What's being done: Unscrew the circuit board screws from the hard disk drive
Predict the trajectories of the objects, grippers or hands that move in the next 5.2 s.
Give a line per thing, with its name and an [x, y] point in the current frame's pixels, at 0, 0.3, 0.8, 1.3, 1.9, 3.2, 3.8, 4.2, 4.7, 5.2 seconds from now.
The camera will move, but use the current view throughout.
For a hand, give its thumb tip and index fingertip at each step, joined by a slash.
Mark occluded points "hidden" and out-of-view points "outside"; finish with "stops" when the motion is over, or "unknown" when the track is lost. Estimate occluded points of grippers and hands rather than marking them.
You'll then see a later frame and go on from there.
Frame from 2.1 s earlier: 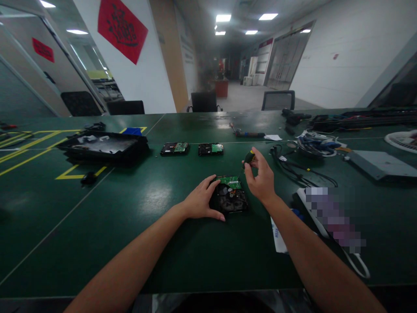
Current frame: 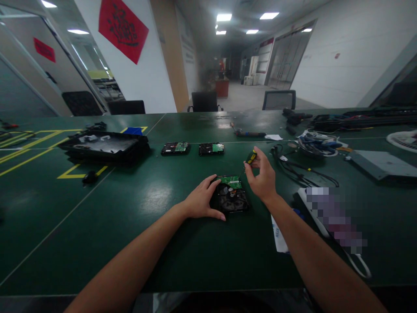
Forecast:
black and yellow screwdriver: [250, 160] [250, 159] [251, 160] [249, 161] [259, 158] [250, 176] [245, 179] [243, 180] [252, 169] [254, 161]
right hand: [247, 165]/[255, 147] [248, 164]/[255, 147] [248, 164]/[255, 147] [245, 164]/[252, 148] [253, 162]/[264, 144] [249, 174]/[249, 176] [239, 179]/[239, 180] [237, 182]/[238, 183] [251, 170]/[245, 163] [250, 164]/[252, 152]

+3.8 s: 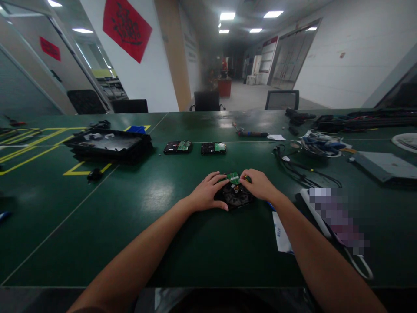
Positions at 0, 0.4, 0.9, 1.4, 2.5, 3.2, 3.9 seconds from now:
black and yellow screwdriver: [247, 178] [245, 180] [254, 169] [257, 161] [250, 160] [247, 162] [245, 161]
left hand: [228, 211]/[232, 181] [228, 210]/[231, 181] [225, 202]/[229, 181] [227, 204]/[227, 192] stops
right hand: [241, 179]/[241, 180] [239, 181]/[240, 183] [253, 170]/[247, 163] [252, 163]/[255, 152] [245, 166]/[256, 147] [243, 167]/[251, 148] [243, 167]/[250, 146]

